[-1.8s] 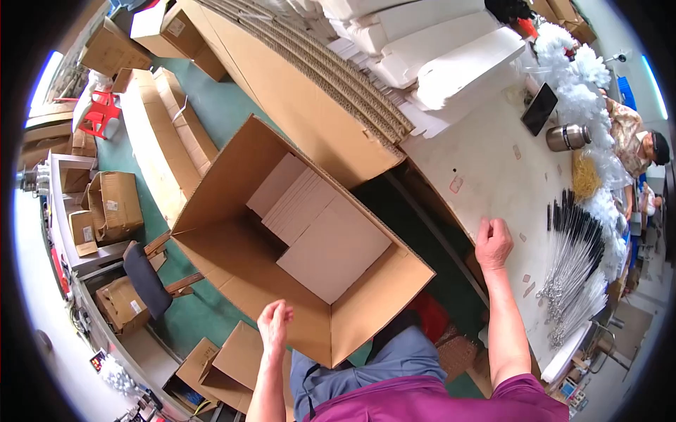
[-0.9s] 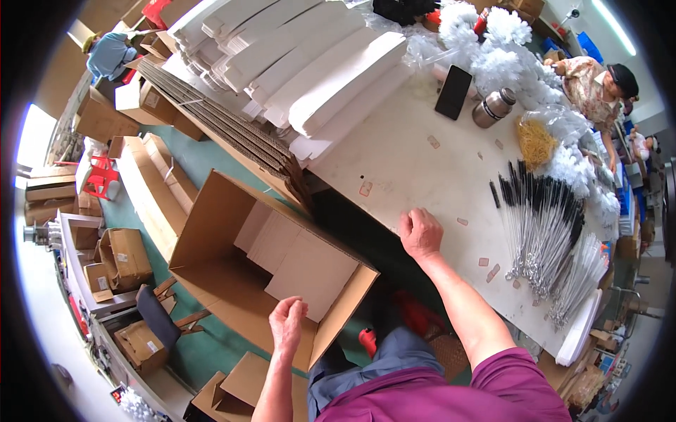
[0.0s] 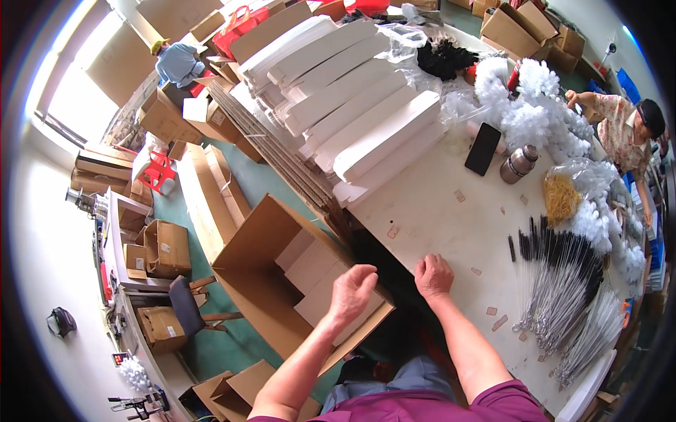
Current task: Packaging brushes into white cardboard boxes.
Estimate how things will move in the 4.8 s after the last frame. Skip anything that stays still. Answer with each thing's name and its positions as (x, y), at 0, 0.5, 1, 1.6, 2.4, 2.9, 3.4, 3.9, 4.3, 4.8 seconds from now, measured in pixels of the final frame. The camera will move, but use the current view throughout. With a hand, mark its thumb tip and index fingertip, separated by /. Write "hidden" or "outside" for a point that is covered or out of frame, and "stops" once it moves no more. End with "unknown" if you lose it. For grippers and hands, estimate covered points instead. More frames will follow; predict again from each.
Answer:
bundle of flat white cardboard boxes: (320, 51) (320, 51) (320, 51) (327, 48) (320, 45) (316, 41) (328, 63) (333, 79) (336, 85) (334, 99)
thin white binding string: hidden hidden hidden hidden hidden hidden hidden (330, 66) (337, 82) (334, 82)
left hand: (375, 276)/(375, 269) (340, 148)/(334, 136) (314, 69)/(301, 50) (322, 64)/(314, 41) (315, 57)/(304, 42) (313, 53)/(301, 39) (323, 72)/(320, 49) (335, 102)/(339, 71) (336, 100)/(336, 60) (330, 113)/(327, 88)
right hand: (423, 260)/(428, 265) (420, 253)/(425, 257) (428, 248)/(433, 253) (427, 253)/(433, 257) (426, 255)/(433, 259) (426, 254)/(433, 259) (427, 252)/(433, 257) stops

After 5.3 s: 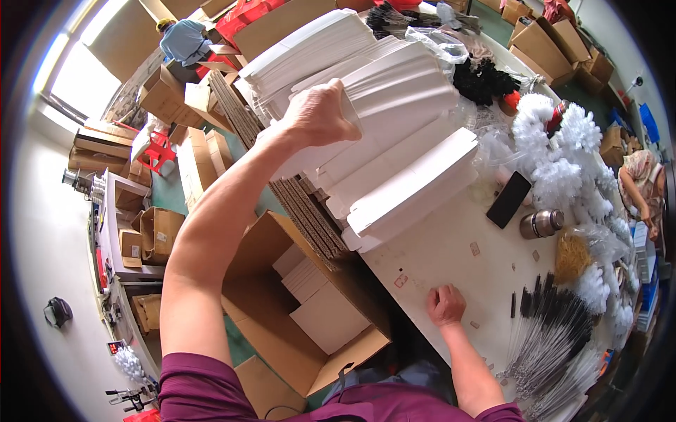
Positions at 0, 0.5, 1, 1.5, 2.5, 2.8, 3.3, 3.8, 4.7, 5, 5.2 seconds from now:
bundle of flat white cardboard boxes: (354, 111) (379, 220) (400, 280) (438, 289) (511, 303) (521, 304) (547, 334) (565, 388) outside outside (560, 418)
thin white binding string: (352, 108) (380, 225) (397, 286) (437, 295) (508, 309) (517, 310) (538, 342) (545, 379) outside outside outside
left hand: (352, 131)/(337, 102) (385, 236)/(383, 211) (389, 292)/(394, 282) (435, 301)/(429, 287) (514, 310)/(500, 300) (524, 307)/(511, 299) (550, 343)/(542, 322) (561, 401)/(560, 382) outside/(556, 407) outside/(553, 412) outside/(554, 412)
right hand: (434, 290)/(439, 296) (431, 289)/(436, 295) (430, 294)/(434, 298) (493, 405)/(486, 410) (510, 405)/(505, 409) (510, 405)/(505, 409) (507, 403)/(505, 407) (525, 413)/(515, 412) outside/(555, 418) outside/(556, 417) outside/(564, 412)

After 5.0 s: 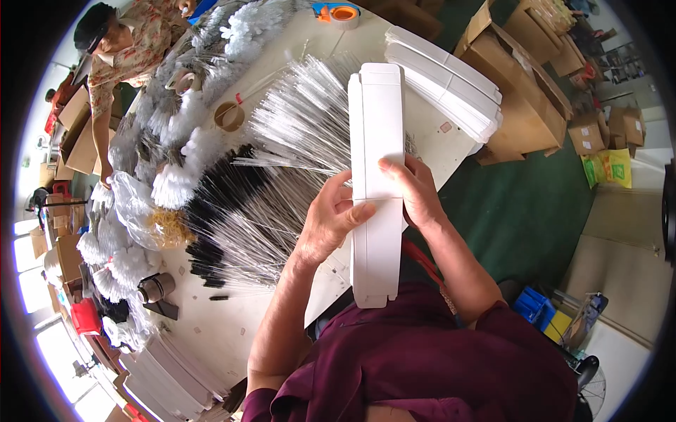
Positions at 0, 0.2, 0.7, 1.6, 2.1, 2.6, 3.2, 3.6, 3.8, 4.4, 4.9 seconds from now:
bundle of flat white cardboard boxes: (377, 190) (353, 185) (317, 192) (312, 199) (306, 229) (302, 255) (299, 301) (290, 284) (283, 286) (262, 265) (434, 132)
thin white binding string: (380, 198) (373, 198) (337, 203) (338, 212) (234, 216) (217, 253) hidden hidden hidden hidden hidden
left hand: (374, 204)/(361, 175) (357, 197)/(357, 178) (328, 212)/(318, 189) (323, 235)/(320, 236) (236, 227)/(232, 233) (198, 249)/(194, 255) (219, 284)/(223, 283) (197, 326)/(201, 326) (169, 334)/(173, 333) (217, 332)/(223, 335) (255, 321)/(253, 330)
right hand: (381, 161)/(374, 162) (369, 169)/(357, 153) (337, 242)/(342, 203) (339, 241)/(360, 204) (341, 267)/(349, 222) (348, 284)/(345, 241) (351, 315)/(330, 273) (333, 305)/(317, 268) (323, 309)/(308, 272) (311, 302)/(303, 254) (449, 171)/(465, 142)

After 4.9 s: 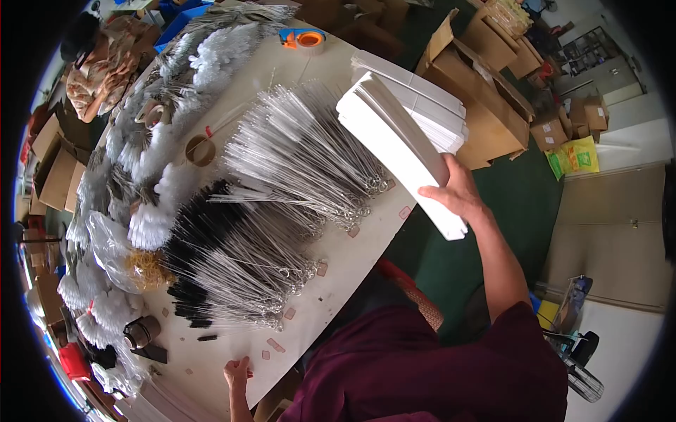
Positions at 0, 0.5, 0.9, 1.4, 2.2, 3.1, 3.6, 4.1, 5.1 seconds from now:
bundle of flat white cardboard boxes: (404, 153) (422, 158) (409, 153) (410, 152) (406, 153) (411, 154) (410, 191) (377, 198) (423, 164)
left hand: (245, 357)/(245, 366) (241, 357)/(243, 366) (240, 359)/(244, 366) (244, 359)/(246, 365) (252, 344)/(255, 351) (252, 346)/(255, 352) (347, 288)/(332, 268) (399, 217)/(380, 203) (377, 222)/(370, 211)
right hand: (422, 189)/(434, 160) (436, 189)/(449, 165) (426, 181)/(438, 155) (428, 179)/(438, 151) (416, 184)/(438, 144) (424, 182)/(437, 152) (427, 219)/(430, 195) (398, 241)/(393, 211) (437, 193)/(451, 164)

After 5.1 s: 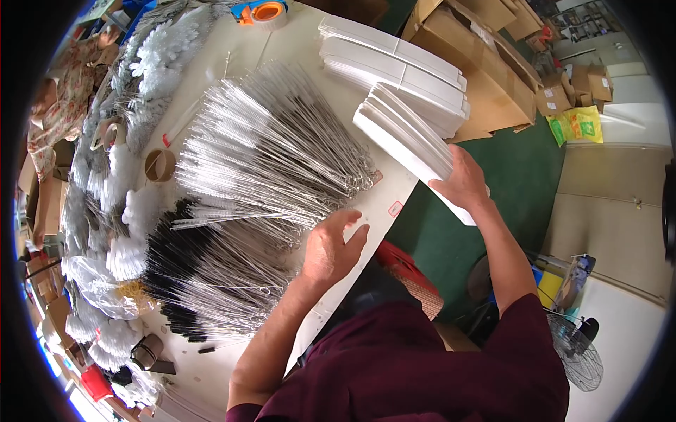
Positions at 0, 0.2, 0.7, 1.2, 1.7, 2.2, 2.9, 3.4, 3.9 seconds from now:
bundle of flat white cardboard boxes: (417, 146) (409, 138) (394, 126) (393, 124) (392, 126) (382, 126) (385, 125) (387, 124) (390, 127)
left hand: (362, 228)/(354, 214) (361, 191)/(358, 179) (320, 113)/(319, 107) (334, 108)/(336, 91) (322, 108)/(325, 90) (308, 104)/(328, 70) (318, 113)/(328, 72) (330, 109)/(328, 64) (326, 108)/(324, 66)
right hand: (434, 180)/(450, 145) (428, 175)/(441, 140) (418, 156)/(428, 119) (408, 153)/(422, 107) (405, 149)/(414, 111) (389, 145)/(405, 106) (376, 148)/(393, 107) (364, 135)/(398, 94) (361, 137)/(397, 97)

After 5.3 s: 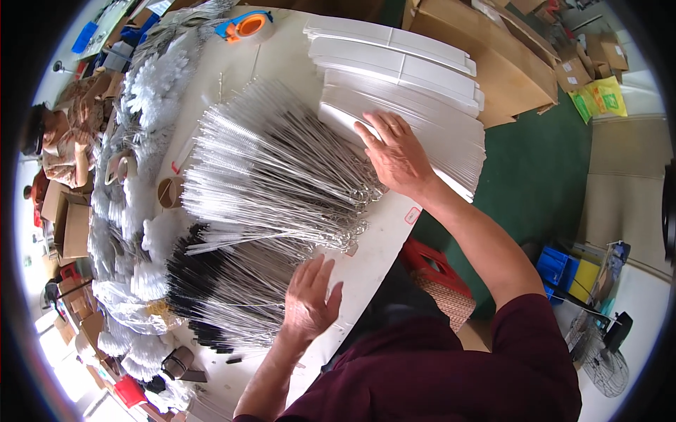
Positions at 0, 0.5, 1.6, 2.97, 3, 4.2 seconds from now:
left hand: (337, 284)/(331, 259) (354, 286)/(352, 268) (356, 306)/(354, 296) (339, 349)/(333, 341) (341, 349)/(335, 342) (333, 339)/(317, 334)
right hand: (367, 153)/(359, 125) (326, 163)/(349, 151) (327, 176)/(337, 143) (375, 115)/(358, 92) (375, 114)/(358, 90) (395, 145)/(400, 101)

